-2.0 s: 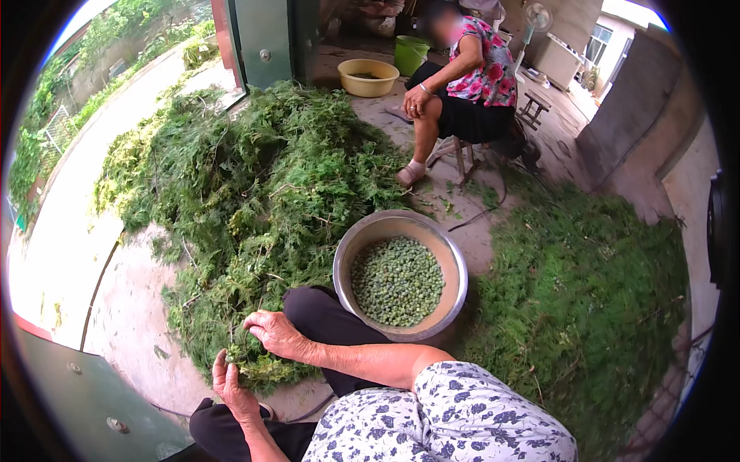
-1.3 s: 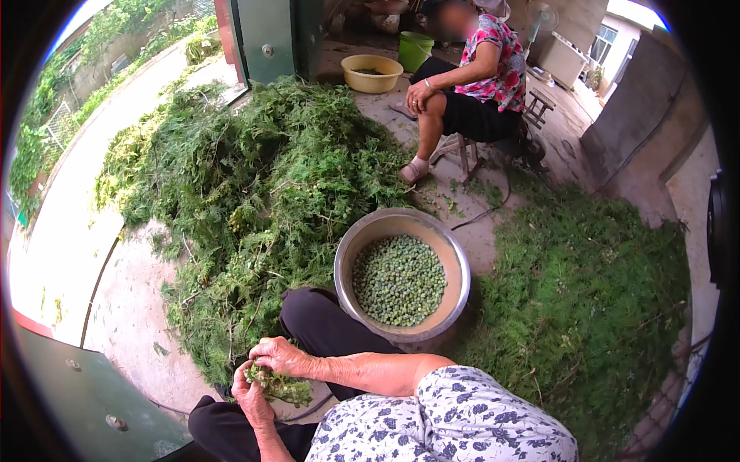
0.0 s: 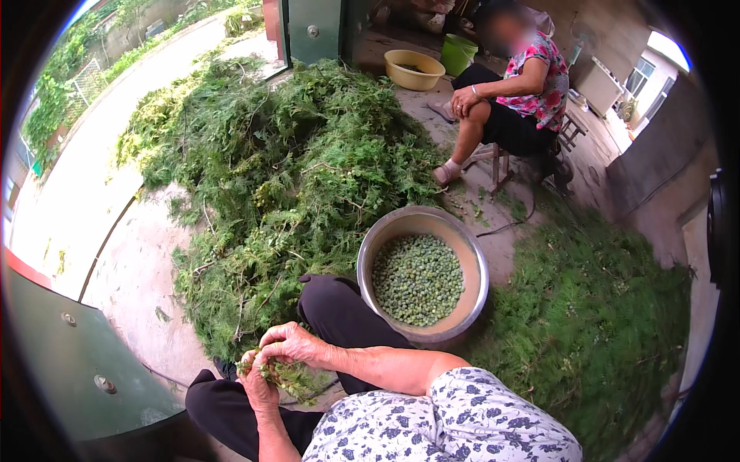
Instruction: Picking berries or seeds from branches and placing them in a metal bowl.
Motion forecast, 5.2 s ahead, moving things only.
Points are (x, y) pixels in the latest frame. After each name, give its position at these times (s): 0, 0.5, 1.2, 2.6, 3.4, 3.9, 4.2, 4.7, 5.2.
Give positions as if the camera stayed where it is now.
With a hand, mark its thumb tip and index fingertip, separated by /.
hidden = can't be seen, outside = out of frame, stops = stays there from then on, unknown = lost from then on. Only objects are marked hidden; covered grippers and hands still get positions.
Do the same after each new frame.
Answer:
leafy cypress sprig with berries: (281, 375) (291, 369) (290, 375) (282, 389) (285, 371) (295, 337) (287, 355) (285, 368) (298, 366)
left hand: (260, 354)/(257, 353) (268, 344)/(273, 346) (280, 356)/(277, 343) (279, 350)/(274, 350) (256, 344)/(260, 344) (269, 345)/(259, 327) (260, 349)/(251, 334) (278, 348)/(276, 338) (286, 346)/(286, 342)
right hand: (263, 354)/(262, 352) (279, 318)/(274, 314) (268, 360)/(263, 354) (274, 359)/(271, 353) (393, 245)/(389, 237) (381, 238)/(375, 229) (282, 321)/(275, 318) (281, 351)/(264, 341) (283, 337)/(278, 334)

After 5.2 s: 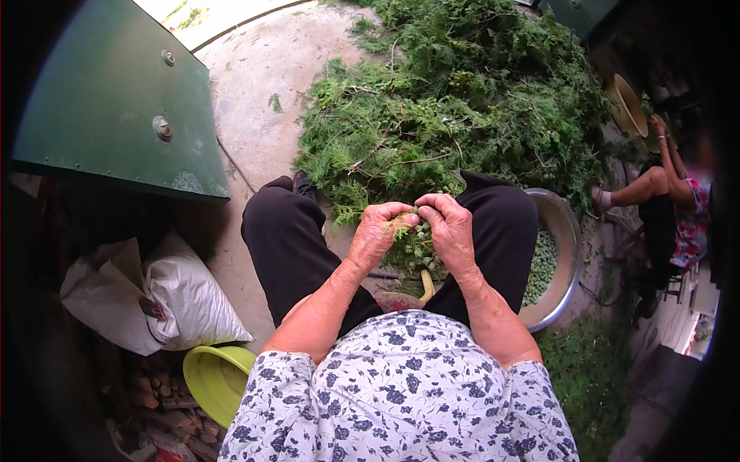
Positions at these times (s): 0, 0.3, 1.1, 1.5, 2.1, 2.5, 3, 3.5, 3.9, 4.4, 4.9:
leafy cypress sprig with berries: (409, 245) (410, 245) (412, 234) (411, 236) (407, 239) (404, 243) (400, 247) (403, 234) (400, 237) (403, 236) (396, 233)
left hand: (417, 219)/(416, 214) (414, 218)/(415, 215) (402, 206)/(400, 205) (406, 210)/(403, 210) (416, 222)/(413, 221) (412, 227)/(411, 225) (415, 230)/(416, 226) (400, 204)/(403, 198) (401, 208)/(402, 205) stops
right hand: (424, 208)/(422, 202) (434, 197)/(425, 201) (445, 187)/(439, 188) (421, 204)/(416, 206) (420, 209)/(415, 205) (410, 213)/(410, 213) (419, 204)/(415, 214) (440, 193)/(435, 189) (410, 209)/(416, 203) (438, 189)/(431, 197) (406, 214)/(403, 213)

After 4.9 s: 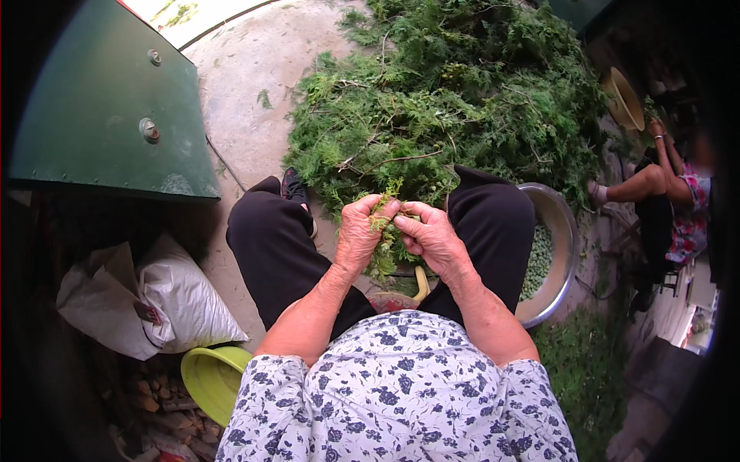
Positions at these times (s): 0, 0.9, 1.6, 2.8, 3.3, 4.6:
leafy cypress sprig with berries: (388, 234) (386, 223) (385, 217) (395, 231) stops
left hand: (396, 206)/(396, 205) (382, 192)/(381, 194) (369, 183)/(370, 184) (391, 208)/(389, 201) (399, 212)/(396, 206) (392, 209)/(392, 206)
right hand: (399, 215)/(396, 213) (531, 242)/(520, 234) (566, 232)/(571, 220) (427, 175)/(421, 176) (407, 205)/(405, 199) (401, 201)/(400, 201)

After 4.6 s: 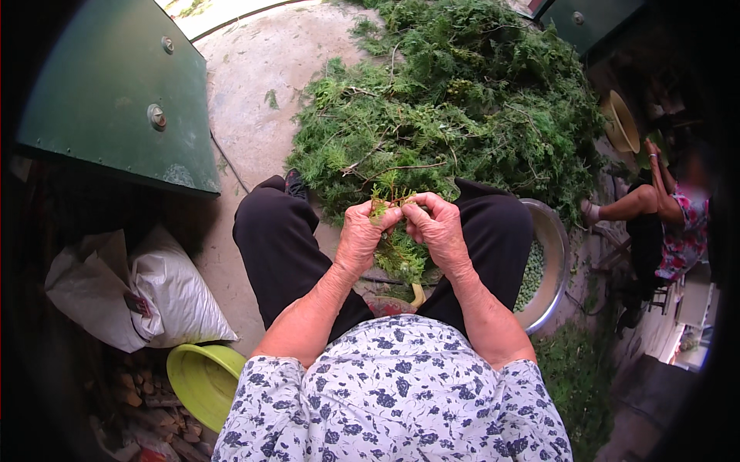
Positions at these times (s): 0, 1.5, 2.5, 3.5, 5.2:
leafy cypress sprig with berries: (397, 237) (388, 234) (398, 244) (387, 223) (399, 207)
left hand: (399, 213)/(399, 210) (388, 199)/(388, 200) (411, 221)/(408, 216) (364, 179)/(362, 181) (398, 206)/(394, 208)
right hand: (408, 206)/(407, 206) (401, 216)/(403, 209) (414, 213)/(413, 202) (547, 227)/(549, 219) (448, 212)/(448, 191)

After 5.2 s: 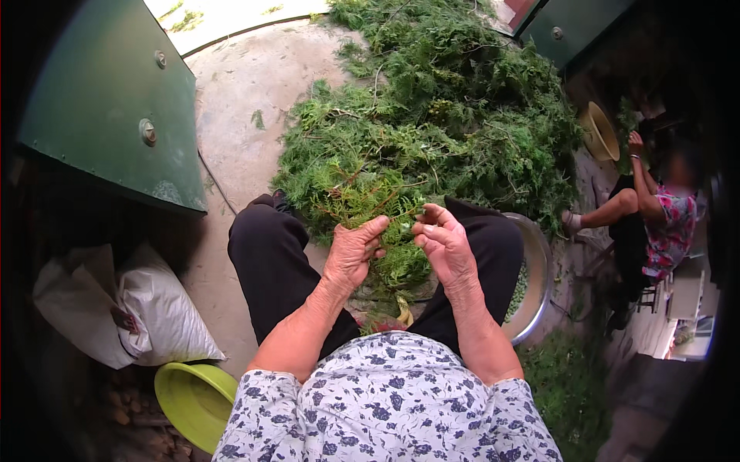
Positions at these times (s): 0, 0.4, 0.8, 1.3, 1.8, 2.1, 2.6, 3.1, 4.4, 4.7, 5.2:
leafy cypress sprig with berries: (384, 219) (390, 226) (375, 221) (354, 215) (339, 209) (350, 206) (358, 213) (355, 222) (377, 174) (387, 177) hidden
left hand: (383, 218)/(380, 220) (395, 234)/(389, 223) (374, 224)/(372, 219) (322, 182)/(323, 200) (307, 181)/(311, 199) (342, 198)/(341, 206) (358, 205)/(356, 211) (324, 189)/(323, 209) (234, 124)/(240, 123) (245, 113)/(247, 111) (242, 110)/(245, 107)
right hand: (431, 223)/(430, 204) (419, 212)/(421, 206) (535, 201)/(532, 195) (526, 226)/(528, 215) (415, 271)/(415, 230) (405, 201)/(414, 179) (401, 210)/(403, 193) (553, 214)/(557, 206) (463, 205)/(460, 214) (448, 203)/(454, 210) outside

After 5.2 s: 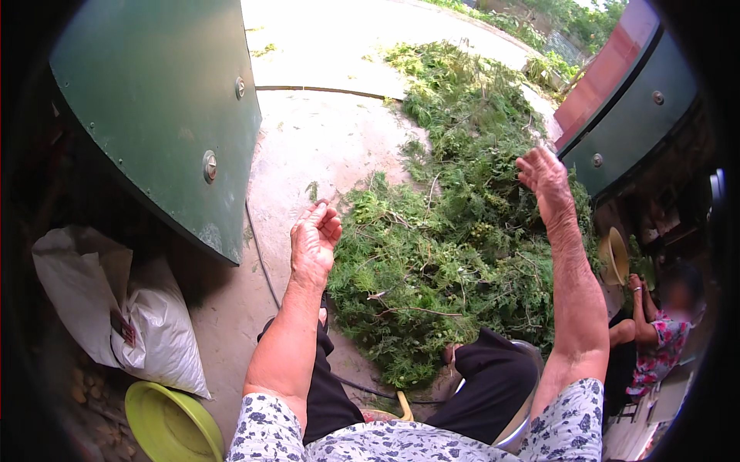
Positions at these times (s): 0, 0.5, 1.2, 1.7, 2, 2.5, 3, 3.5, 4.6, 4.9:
long-stemmed cypress twig: (422, 310) (422, 310) (422, 310) (409, 250) (414, 189) (371, 201) (419, 221) (419, 229) (405, 225) (400, 234)
left hand: (321, 206)/(323, 202) (310, 192)/(314, 191) (329, 187)/(335, 185) (350, 196)/(354, 194) (371, 209)/(373, 207) (350, 182)/(354, 186) (433, 229)/(431, 231) (453, 243)/(443, 248) (414, 216)/(418, 234) (378, 197)/(394, 221)
right hand: (535, 148)/(533, 146) (453, 258)/(450, 256) (415, 301)/(421, 297) (460, 264)/(459, 268) (460, 245)/(451, 250) (417, 286)/(413, 281) (434, 238)/(446, 215) (475, 220)/(466, 216) (479, 222)/(476, 216) (453, 237)/(446, 239)

